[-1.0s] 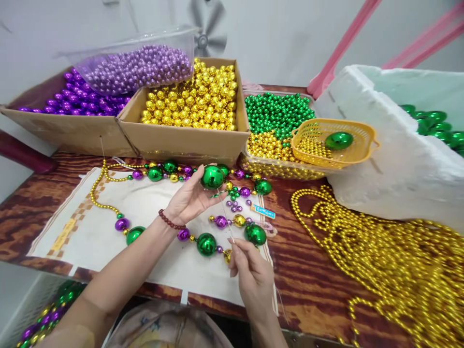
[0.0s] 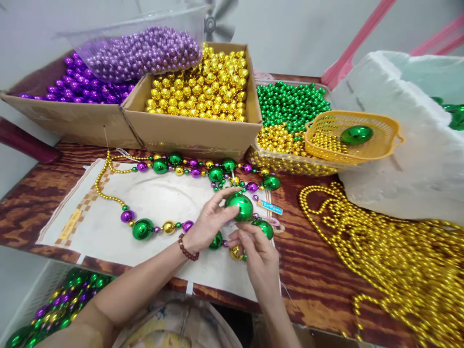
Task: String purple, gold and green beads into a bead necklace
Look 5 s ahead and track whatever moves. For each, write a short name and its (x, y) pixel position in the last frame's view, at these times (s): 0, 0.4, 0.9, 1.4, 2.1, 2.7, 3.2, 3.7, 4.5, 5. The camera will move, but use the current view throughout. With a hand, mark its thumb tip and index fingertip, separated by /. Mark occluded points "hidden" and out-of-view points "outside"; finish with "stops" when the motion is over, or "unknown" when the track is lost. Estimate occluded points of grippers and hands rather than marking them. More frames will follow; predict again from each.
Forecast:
large green bead: (239, 208) (265, 211) (250, 216) (234, 223) (235, 221) (236, 214) (243, 214) (245, 216) (232, 202) (215, 192)
long beading needle with thread: (236, 220) (265, 194) (247, 205) (226, 207) (226, 208) (234, 206) (241, 207) (244, 208) (226, 193) (206, 178)
left hand: (241, 208)/(242, 191) (213, 191)/(219, 189) (213, 188)/(215, 188) (207, 178)/(211, 174) (209, 181)/(212, 176) (222, 152)/(225, 147) (195, 115)/(198, 111) unknown
right hand: (241, 232)/(235, 229) (260, 228)/(259, 232) (253, 233)/(250, 236) (242, 238)/(239, 246) (242, 236)/(239, 241) (240, 227)/(239, 237) (251, 225)/(247, 235) (251, 229)/(249, 237) (237, 218)/(237, 226) (220, 205)/(220, 207)

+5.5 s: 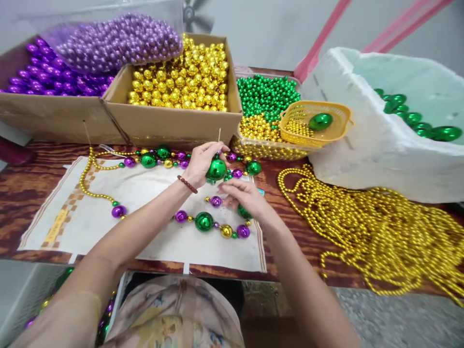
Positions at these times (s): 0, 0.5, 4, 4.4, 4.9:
large green bead: (216, 169) (267, 173) (204, 192) stops
medium gold bead: hidden hidden hidden (200, 107) (191, 153)
long beading needle with thread: (219, 145) (352, 149) (267, 198) (231, 187) (213, 201)
left hand: (231, 141)/(229, 151) (314, 168)/(305, 176) (202, 96)/(195, 93) (199, 104)/(205, 96) (185, 146)/(192, 148)
right hand: (225, 181)/(223, 184) (356, 138)/(342, 145) (272, 200)/(264, 199) (239, 198)/(231, 193) (220, 212)/(211, 208)

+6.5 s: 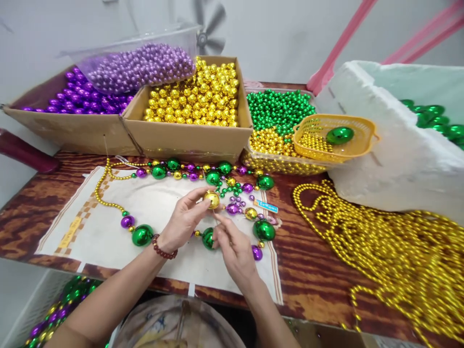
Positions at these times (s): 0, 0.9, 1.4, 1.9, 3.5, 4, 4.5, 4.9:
medium gold bead: (212, 200) (259, 227) (252, 224) (224, 223) hidden hidden (217, 210) (212, 222)
medium purple bead: hidden hidden hidden hidden hidden hidden (152, 141) (185, 172)
small green bead: hidden hidden hidden (200, 178) hidden hidden (211, 197) (209, 199)
long beading needle with thread: (214, 213) (259, 215) (253, 205) (218, 209) hidden hidden (213, 200) (209, 210)
left hand: (212, 200)/(215, 189) (241, 193)/(242, 200) (241, 193)/(247, 192) (201, 175)/(205, 174) (98, 94)/(105, 98) (131, 110)/(128, 107) (149, 139)/(155, 130) (183, 169)/(185, 171)
right hand: (218, 227)/(210, 218) (257, 242)/(253, 241) (250, 238)/(246, 239) (231, 237)/(226, 240) unknown

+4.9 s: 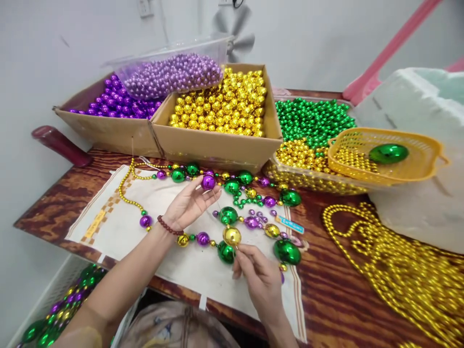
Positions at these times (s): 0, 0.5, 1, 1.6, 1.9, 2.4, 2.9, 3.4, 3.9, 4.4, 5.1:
medium gold bead: (232, 236) (230, 237) (229, 227) (242, 241) (254, 255) (261, 258) (264, 261) (266, 259) (263, 245) (258, 241) (253, 223)
medium purple bead: (208, 181) (211, 184) (220, 199) (238, 216) (247, 232) (249, 233) (254, 238) (256, 233) (252, 214) (248, 211) (258, 197)
small green bead: (230, 210) (226, 211) (223, 212) (238, 229) (251, 245) (256, 247) (256, 241) (257, 235) (257, 229) (252, 225) (255, 208)
small gold bead: hidden hidden hidden hidden hidden hidden hidden hidden (250, 181) (244, 185) (262, 181)
long beading needle with thread: (229, 222) (227, 224) (224, 214) (238, 229) (249, 235) (251, 238) (256, 244) (258, 238) (253, 218) (249, 217) (257, 200)
left hand: (206, 177)/(208, 179) (207, 178)/(209, 180) (217, 196)/(219, 188) (235, 206)/(245, 200) (247, 204)/(247, 207) (250, 202)/(248, 201) (297, 157)/(297, 158) (306, 155)/(313, 154) (250, 177)/(255, 176) (245, 182)/(248, 178) (262, 178)/(264, 177)
right hand: (239, 252)/(232, 253) (236, 253)/(229, 254) (232, 240)/(227, 243) (244, 249)/(240, 253) (258, 261)/(251, 265) (267, 266)/(258, 270) (271, 268)/(262, 274) (273, 267)/(263, 272) (269, 257)/(264, 261) (262, 252)/(257, 258) (250, 235)/(248, 240)

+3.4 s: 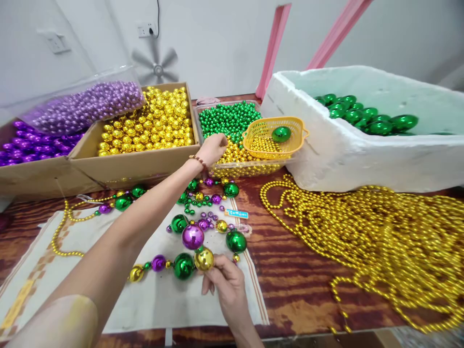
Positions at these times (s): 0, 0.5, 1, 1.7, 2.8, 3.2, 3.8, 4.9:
medium gold bead: (204, 259) (205, 245) (203, 242) (190, 227) (209, 181) hidden hidden hidden
medium purple bead: (193, 237) (187, 219) (185, 218) (183, 203) (232, 167) hidden hidden (106, 183)
small green bead: (195, 238) (195, 232) (192, 230) (184, 214) (221, 172) hidden hidden hidden
small gold bead: hidden (169, 191) (164, 196) (181, 188) (237, 166) hidden hidden hidden
long beading needle with thread: (195, 241) (189, 223) (188, 223) (185, 205) (251, 157) (213, 129) (164, 142) (134, 99)
left hand: (223, 152)/(228, 150) (171, 187)/(174, 185) (165, 193)/(169, 188) (181, 184)/(187, 182) (249, 154)/(248, 164) (209, 133)/(215, 132) (151, 149)/(160, 152) (128, 171)/(136, 169)
right hand: (208, 264)/(204, 272) (204, 256)/(204, 262) (199, 254)/(200, 261) (186, 241)/(188, 246) (250, 150)/(255, 148) (211, 120)/(220, 124) (155, 130)/(164, 132) (127, 113)/(142, 128)

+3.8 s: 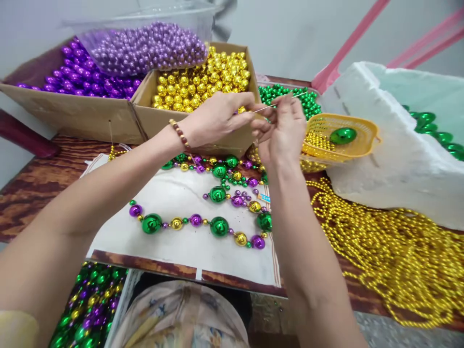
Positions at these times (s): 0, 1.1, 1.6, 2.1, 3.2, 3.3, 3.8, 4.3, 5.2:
large green bead: (343, 136) (343, 136) (343, 136) (343, 136) (343, 136) (343, 136) (347, 135) (356, 119) (174, 153)
medium purple bead: hidden (195, 137) (185, 169) (179, 189) stops
long beading needle with thread: (263, 109) (336, 45) hidden hidden (259, 176) (255, 191) (231, 202) (223, 200) (205, 194)
left hand: (249, 114)/(251, 120) (210, 131)/(214, 132) (198, 169)/(200, 167) (176, 180)/(178, 182) (187, 164)/(188, 162) (208, 155)/(208, 154) (362, 129)/(351, 129) (375, 127)/(372, 114) (163, 134)/(174, 142)
right hand: (268, 93)/(263, 98) (303, 62)/(298, 86) unknown

